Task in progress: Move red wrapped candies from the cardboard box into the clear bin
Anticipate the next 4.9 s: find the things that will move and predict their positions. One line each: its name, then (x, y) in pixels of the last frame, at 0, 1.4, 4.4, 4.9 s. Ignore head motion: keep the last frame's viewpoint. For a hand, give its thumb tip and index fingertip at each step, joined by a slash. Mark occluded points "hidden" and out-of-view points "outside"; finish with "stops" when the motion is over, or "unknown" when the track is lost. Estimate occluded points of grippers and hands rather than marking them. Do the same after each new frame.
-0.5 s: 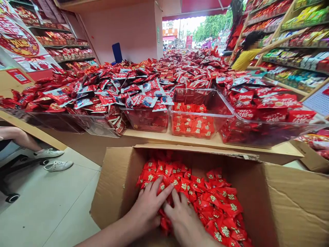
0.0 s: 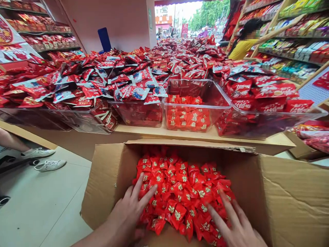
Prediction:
red wrapped candy with gold print: hidden hidden (211, 104) (182, 100)
left hand: (141, 227)/(158, 185) (149, 211)/(159, 197) unknown
right hand: (227, 232)/(206, 203) (197, 226)/(183, 204) (201, 111)/(196, 108) (181, 103)/(182, 103)

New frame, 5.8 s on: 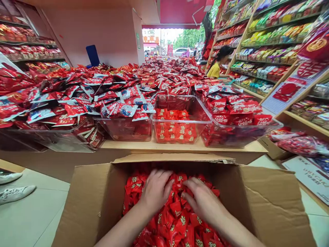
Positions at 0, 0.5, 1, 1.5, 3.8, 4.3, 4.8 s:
red wrapped candy with gold print: hidden (176, 183) (184, 199) (189, 199) (183, 106) hidden hidden
left hand: (170, 182)/(174, 175) (170, 190)/(173, 188) (176, 198)/(180, 203) (181, 197)/(183, 195) unknown
right hand: (187, 192)/(181, 189) (185, 190)/(177, 180) (185, 202)/(183, 199) (199, 212)/(198, 212) (181, 110)/(182, 109) (177, 113)/(178, 110) (182, 96)/(182, 96)

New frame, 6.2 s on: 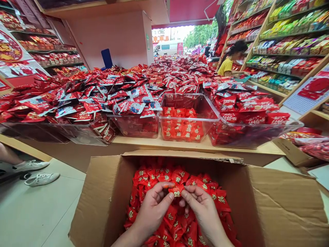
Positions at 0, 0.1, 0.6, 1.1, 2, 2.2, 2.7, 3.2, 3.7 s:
red wrapped candy with gold print: (177, 191) (176, 192) (177, 192) (176, 192) (177, 192) (180, 193) (179, 193) (181, 195) (184, 198)
left hand: (174, 195)/(174, 187) (175, 196)/(177, 189) (179, 195)/(184, 197) (174, 185)/(175, 186) (172, 186)/(170, 187) (175, 189)/(175, 190) (174, 188)/(174, 187) (178, 199)/(182, 195) (181, 199)/(182, 199)
right hand: (183, 191)/(182, 190) (182, 193)/(182, 193) (181, 197)/(179, 198) (178, 196)/(181, 191) (184, 193)/(184, 192) (184, 196)/(183, 191) (185, 194)/(183, 197) (187, 198)/(183, 198) (191, 199)/(189, 202)

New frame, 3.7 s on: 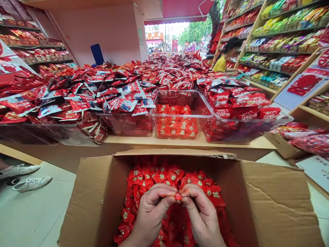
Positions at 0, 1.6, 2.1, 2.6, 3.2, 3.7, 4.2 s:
red wrapped candy with gold print: (178, 198) (178, 107) (174, 113) hidden hidden hidden hidden
red wrapped candy with gold print: hidden hidden hidden hidden hidden (173, 179) (176, 186)
right hand: (185, 198)/(183, 201) (178, 105)/(178, 104) (172, 116)/(174, 117) (174, 102)/(175, 103) (179, 176)/(175, 169) (178, 179)/(175, 178) (183, 185)/(182, 186)

